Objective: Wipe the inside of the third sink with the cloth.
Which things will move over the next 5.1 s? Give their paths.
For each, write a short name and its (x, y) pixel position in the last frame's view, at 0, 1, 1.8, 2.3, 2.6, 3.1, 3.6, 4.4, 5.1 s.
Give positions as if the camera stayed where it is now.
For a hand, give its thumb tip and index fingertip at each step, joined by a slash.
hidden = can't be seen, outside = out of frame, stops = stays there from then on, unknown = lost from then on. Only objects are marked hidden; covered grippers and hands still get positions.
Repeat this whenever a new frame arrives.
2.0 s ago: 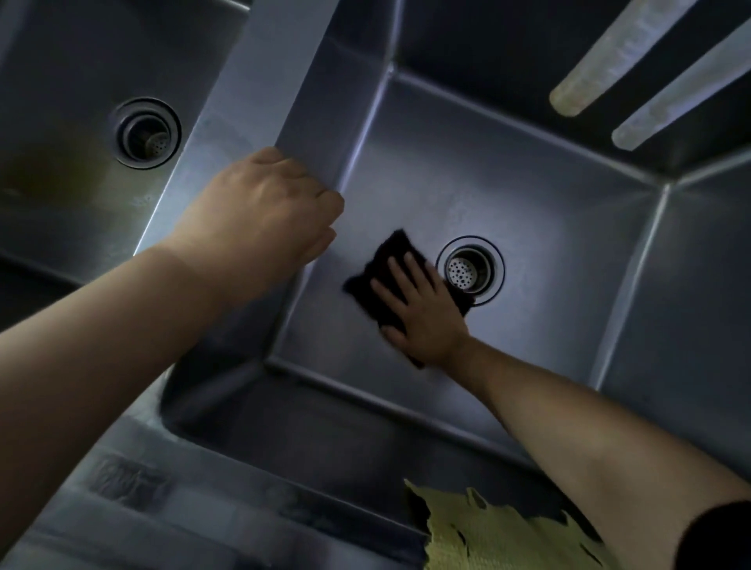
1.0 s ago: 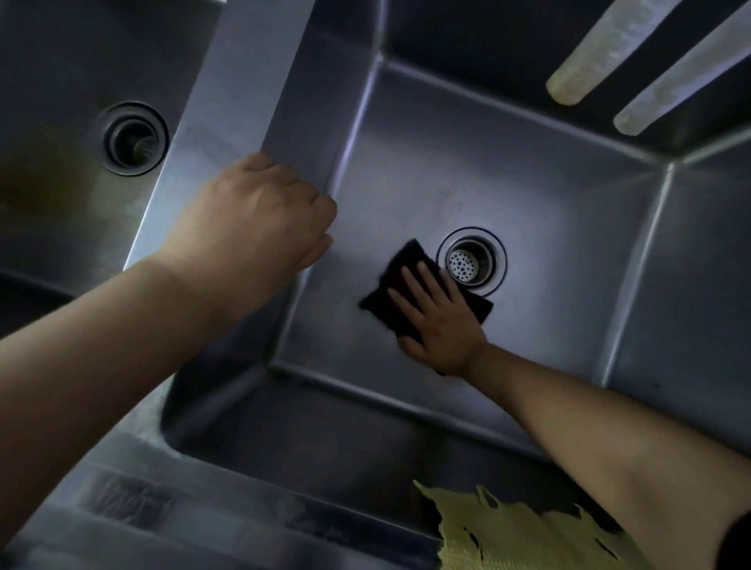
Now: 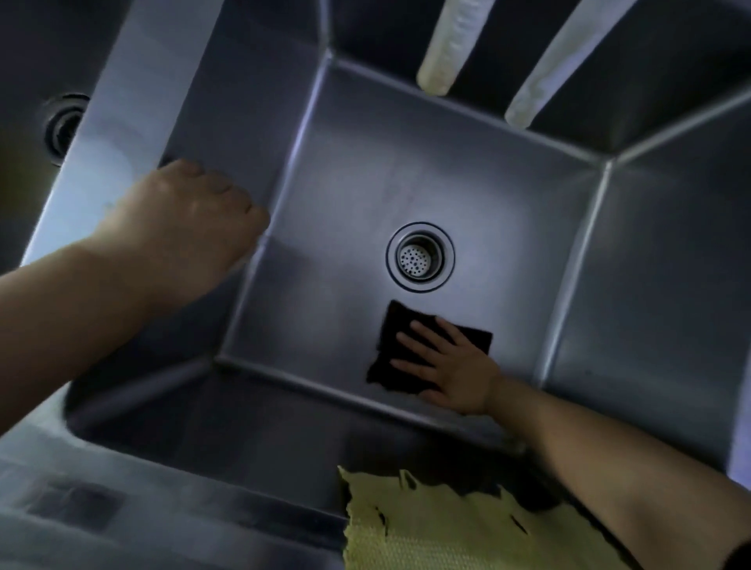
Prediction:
dark brown cloth: (422, 349) (483, 351) (491, 362) (519, 360) (477, 242) (427, 275) stops
left hand: (237, 232)/(223, 231) (340, 299)/(364, 260) (345, 310)/(364, 261) (340, 312)/(360, 258) (340, 309)/(361, 256) (337, 298)/(363, 255) (337, 294)/(363, 252) stops
right hand: (417, 387)/(395, 356) (442, 370)/(471, 321) (462, 333)/(511, 359) (524, 328)/(527, 365) (449, 241)/(475, 215) (393, 280)/(406, 255) (386, 276)/(406, 264) (397, 273)/(407, 269) (391, 272)/(413, 253)

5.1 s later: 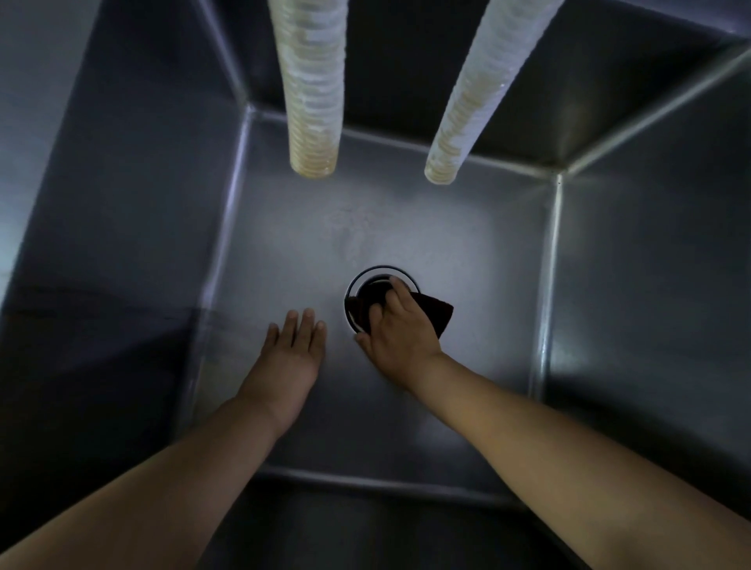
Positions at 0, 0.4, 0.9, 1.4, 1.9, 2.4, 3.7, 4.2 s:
dark brown cloth: (397, 317) (400, 327) (402, 330) (403, 334) (406, 328) (466, 325) (447, 198) (475, 329)
left hand: (298, 360)/(318, 310) (297, 364)/(318, 311) (297, 362)/(319, 311) (298, 362)/(321, 309) (360, 306)/(381, 273) (310, 322)/(339, 275) (239, 343)/(240, 307) (239, 337)/(243, 301)
right hand: (354, 327)/(376, 299) (376, 338)/(383, 323) (370, 344)/(380, 314) (376, 358)/(383, 324) (371, 349)/(375, 315) (441, 350)/(447, 306) (423, 209)/(436, 168) (441, 349)/(459, 309)

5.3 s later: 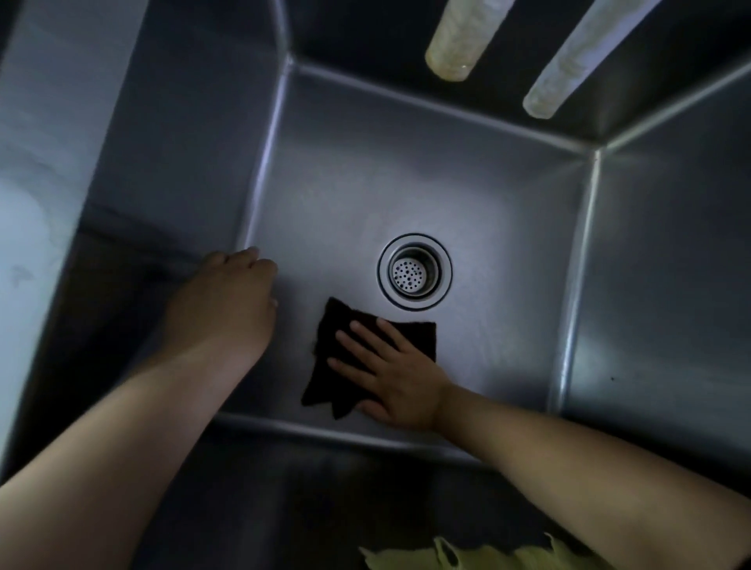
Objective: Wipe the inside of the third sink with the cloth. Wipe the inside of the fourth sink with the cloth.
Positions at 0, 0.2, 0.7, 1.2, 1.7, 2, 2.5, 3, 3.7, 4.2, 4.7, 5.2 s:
dark brown cloth: (364, 356) (418, 343) (513, 232) (475, 346) (317, 353) hidden hidden outside outside (116, 197) (160, 68) (73, 263)
left hand: (267, 292)/(269, 261) (263, 297)/(261, 269) (266, 301)/(269, 282) (140, 486)/(168, 420) outside unknown
right hand: (357, 395)/(334, 351) (411, 382)/(391, 337) (487, 251)/(500, 208) (502, 364)/(472, 318) (307, 357)/(326, 257) unknown

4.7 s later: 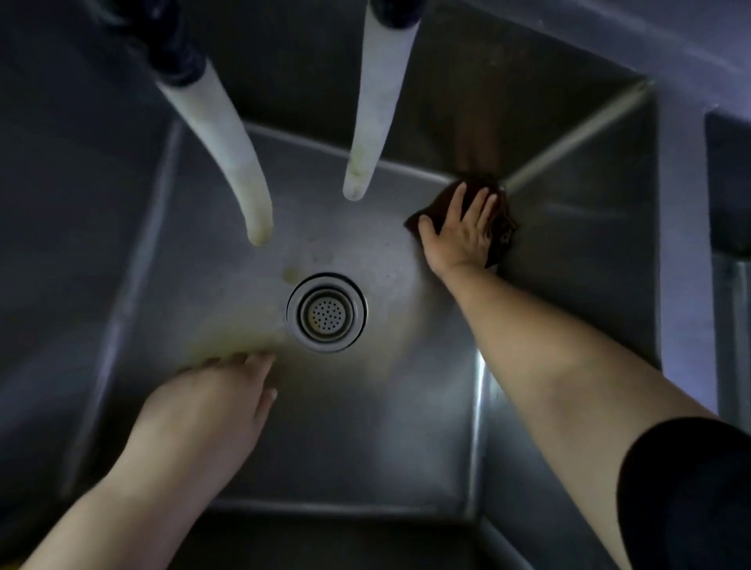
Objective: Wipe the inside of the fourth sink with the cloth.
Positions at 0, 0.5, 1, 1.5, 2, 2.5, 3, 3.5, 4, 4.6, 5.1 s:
dark brown cloth: (467, 223) (433, 395) (418, 277) (405, 260) (384, 378) (375, 217) (246, 234) (412, 228) (394, 212) (216, 182) (274, 196)
left hand: (282, 376)/(283, 338) (267, 370)/(271, 346) (259, 370)/(263, 350) (220, 360)/(225, 341) (182, 349)/(191, 323) (193, 343)/(193, 326) (189, 342)/(193, 331) (198, 345)/(204, 329) (180, 341)/(187, 325) (160, 360)/(197, 326) (162, 363)/(197, 328)
right hand: (424, 217)/(467, 185) (381, 421)/(418, 377) (359, 283)/(413, 244) (364, 290)/(384, 236) (327, 404)/(370, 346) (327, 223)/(368, 181) (205, 277)/(214, 214) (369, 240)/(400, 194) (341, 193)/(398, 165) (175, 222)/(184, 155) (248, 234)/(244, 176)

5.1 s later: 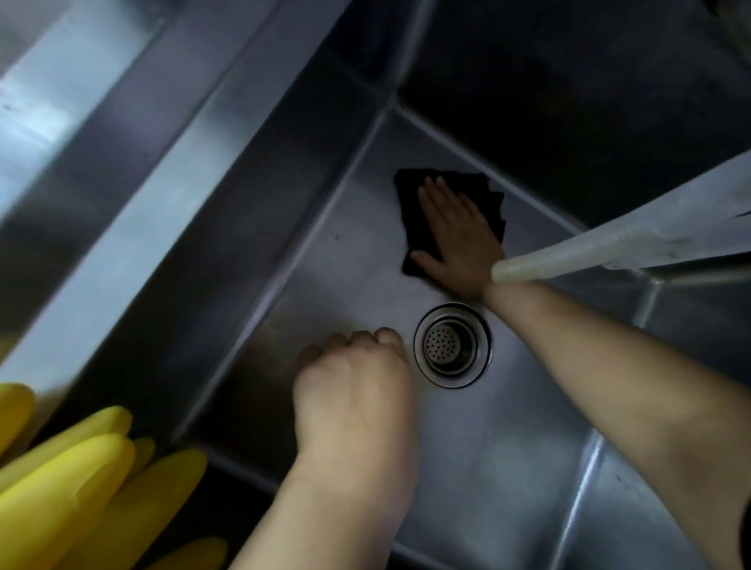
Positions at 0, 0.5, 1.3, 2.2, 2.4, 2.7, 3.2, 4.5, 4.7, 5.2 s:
dark brown cloth: (449, 221) (408, 190) (415, 453) (346, 288) (321, 324) (287, 378) (269, 418) (327, 410) (360, 451) (519, 425)
left hand: (375, 376)/(386, 342) (374, 370)/(384, 334) (350, 362)/(365, 303) (166, 305)/(200, 303) (166, 308)/(195, 310) (183, 307)/(193, 311) (224, 337)/(236, 311) (274, 385)/(289, 369) (288, 401)/(296, 377) (318, 403)/(318, 386)
right hand: (412, 250)/(424, 192) (360, 213)/(380, 154) (387, 515)/(385, 432) (301, 327)/(310, 260) (287, 379)/(277, 310) (278, 440)/(239, 387) (270, 486)/(215, 452) (285, 469)/(271, 405) (335, 515)/(314, 449) (469, 439)/(496, 382)

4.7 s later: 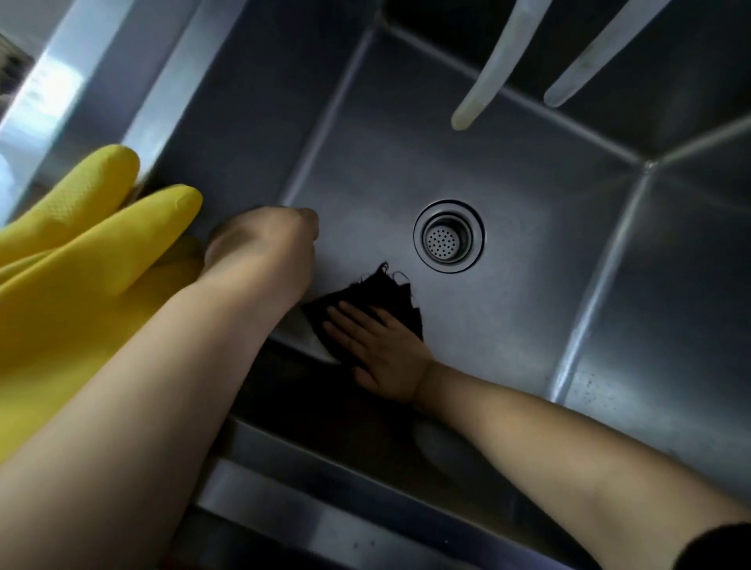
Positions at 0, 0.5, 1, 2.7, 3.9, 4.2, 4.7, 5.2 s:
dark brown cloth: (368, 320) (506, 294) (416, 342) (540, 357) (550, 244) (518, 168) (381, 101) (456, 101)
left hand: (296, 237)/(303, 228) (320, 241)/(321, 237) (364, 251)/(361, 238) (369, 255)/(374, 243) (359, 232)/(358, 228) (356, 224)/(354, 214) (342, 222)/(348, 200) (340, 232)/(349, 201)
right hand: (352, 365)/(331, 319) (462, 309)/(486, 263) (403, 387)/(383, 344) (544, 328)/(547, 386) (508, 250)/(540, 211) (479, 169)/(514, 129) (341, 115)/(359, 61) (426, 119)/(440, 72)

